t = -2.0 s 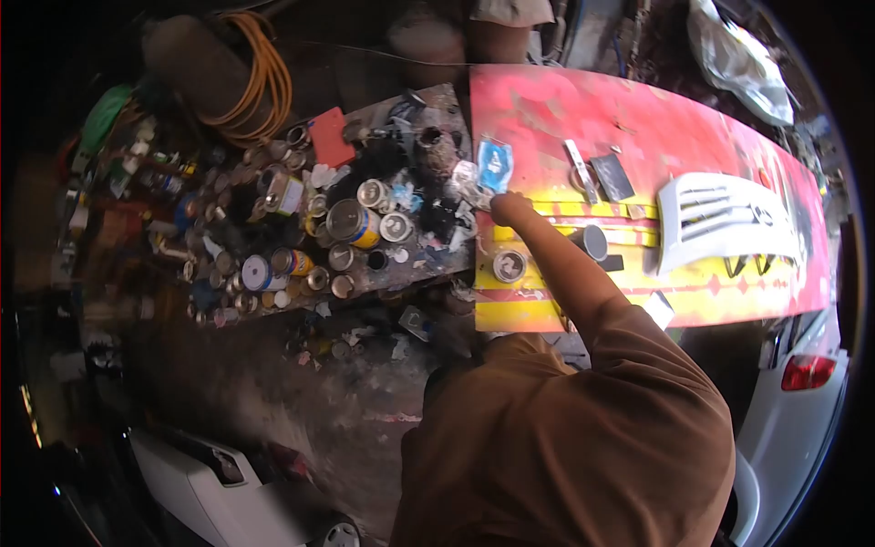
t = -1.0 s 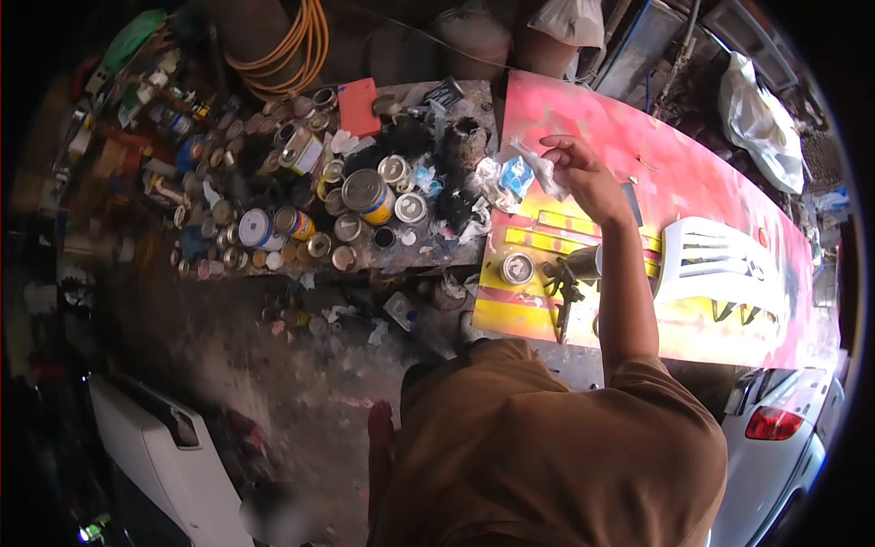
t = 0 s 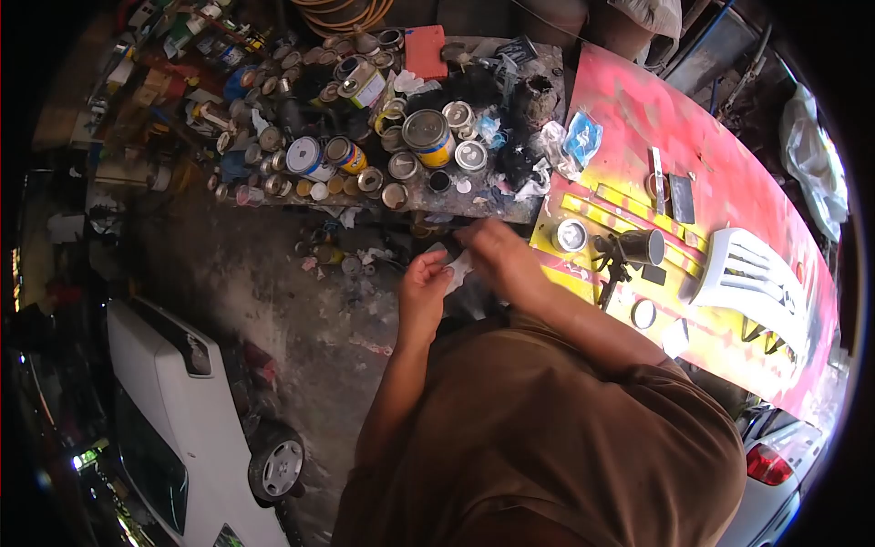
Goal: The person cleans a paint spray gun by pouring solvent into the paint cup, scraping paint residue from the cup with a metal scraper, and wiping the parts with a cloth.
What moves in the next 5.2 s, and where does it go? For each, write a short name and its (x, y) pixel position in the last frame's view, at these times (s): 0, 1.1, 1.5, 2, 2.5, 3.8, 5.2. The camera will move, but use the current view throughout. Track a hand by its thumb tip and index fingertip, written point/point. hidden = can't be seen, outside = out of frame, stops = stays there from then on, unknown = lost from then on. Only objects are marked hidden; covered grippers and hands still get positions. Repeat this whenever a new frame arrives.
small white cloth: (458, 271) (377, 310) (386, 310) (404, 310) (398, 285) hidden hidden
rectangular solvent can with blue cap: (439, 262) (439, 262) (439, 262) (431, 263) (402, 275) (433, 262) (438, 257)
left hand: (449, 269)/(446, 255) (374, 311)/(376, 301) (382, 310)/(384, 311) (400, 310)/(405, 312) (395, 284)/(398, 284) (416, 264)/(419, 265) (363, 313)/(378, 314)
right hand: (476, 254)/(460, 234) (379, 305)/(381, 302) (419, 298)/(428, 278) (432, 275)/(435, 248) (411, 282)/(395, 269) (436, 277)/(435, 254) (388, 322)/(389, 316)

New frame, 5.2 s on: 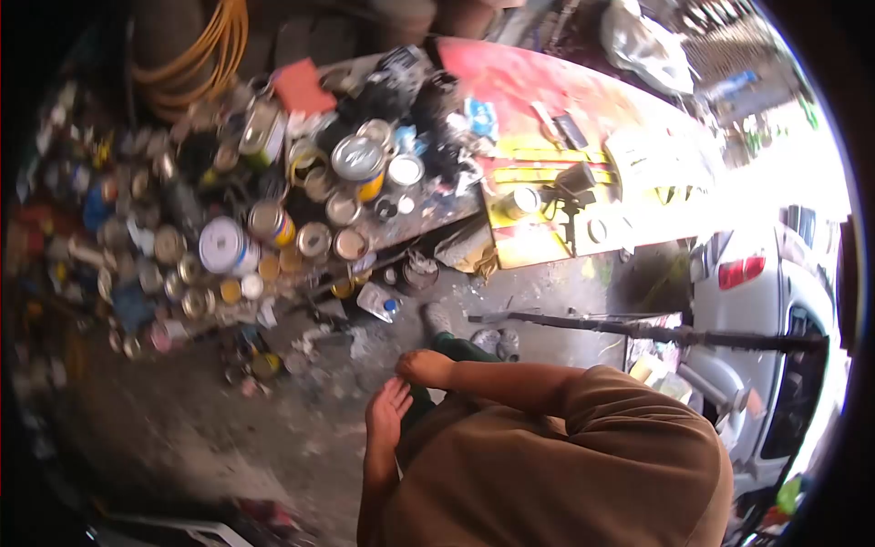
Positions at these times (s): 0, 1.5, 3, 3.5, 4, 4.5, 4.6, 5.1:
small white cloth: hidden (585, 291) (578, 284) (581, 284) (538, 274) (477, 295) (470, 303) (468, 327)
left hand: (384, 385)/(394, 377) (555, 276)/(540, 272) (568, 284)/(559, 277) (566, 284)/(556, 276) (538, 277)/(533, 276) (476, 294)/(471, 293) (469, 304)/(463, 304) (468, 330)/(458, 330)
right hand: (410, 378)/(405, 373) (587, 292)/(584, 292) (582, 283)/(577, 280) (584, 282)/(579, 280) (549, 312)/(544, 307) (616, 173)/(616, 174) (593, 146)/(592, 145) (564, 137)/(563, 131)

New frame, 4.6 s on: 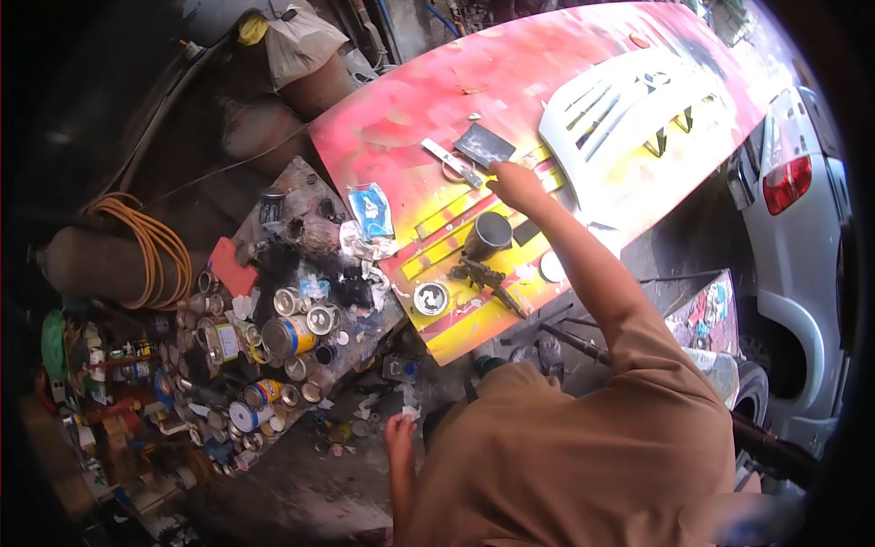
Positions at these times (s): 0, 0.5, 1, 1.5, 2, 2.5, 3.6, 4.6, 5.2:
small white cloth: (410, 413) (424, 441) (417, 406) (396, 414) (400, 418) hidden hidden (407, 393) (407, 393)
flat metal scraper: (453, 163) (444, 159) (393, 280) (363, 503) (377, 513) (385, 516) (387, 518) (406, 511) (439, 487)
left hand: (407, 417)/(405, 414) (407, 441)/(404, 438) (385, 443)/(384, 437) (372, 511)/(369, 504) (377, 517)/(379, 513) (384, 500)/(387, 497) (393, 510)/(395, 506) (394, 496)/(395, 494) (418, 492)/(417, 490)
right hand: (491, 182)/(494, 175) (466, 173)/(466, 162) (424, 290)/(424, 297) (384, 506)/(393, 504) (393, 517)/(399, 512) (391, 523)/(404, 517) (407, 524)/(396, 516) (419, 518)/(410, 510) (455, 493)/(457, 482)

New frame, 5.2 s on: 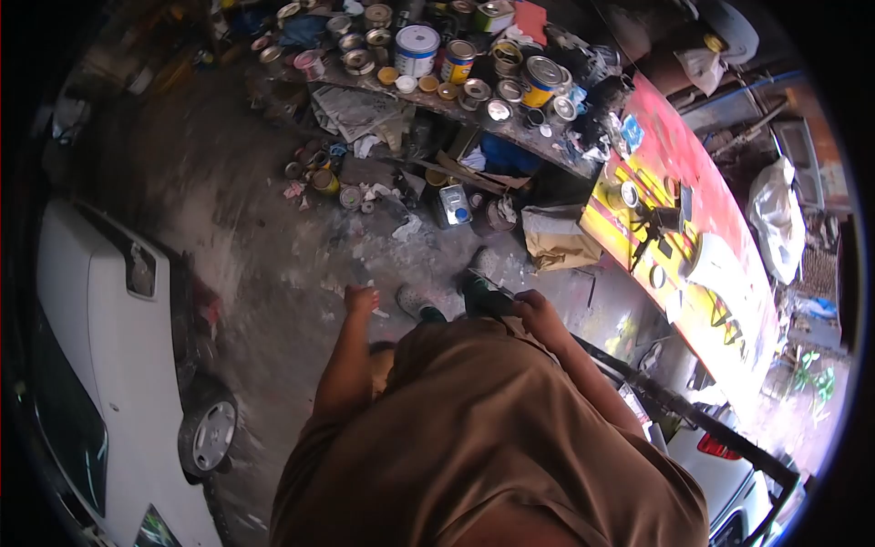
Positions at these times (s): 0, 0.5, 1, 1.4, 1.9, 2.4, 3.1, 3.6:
flat metal scraper: (495, 286) (530, 268) (543, 252) (578, 184) (552, 60) (556, 72) stops
left hand: (373, 287)/(369, 285) (426, 230)/(431, 213) (399, 313)/(395, 320) (387, 297)/(389, 298) (368, 310)/(367, 305) (395, 297)/(388, 299) (380, 245)/(377, 243) (468, 230)/(459, 219)
right hand: (517, 304)/(516, 300) (555, 294)/(544, 295) (566, 290)/(557, 293) (595, 212)/(588, 209) (565, 78)/(573, 73) (568, 107)/(582, 100) (653, 226)/(653, 226) (641, 236)/(648, 231)

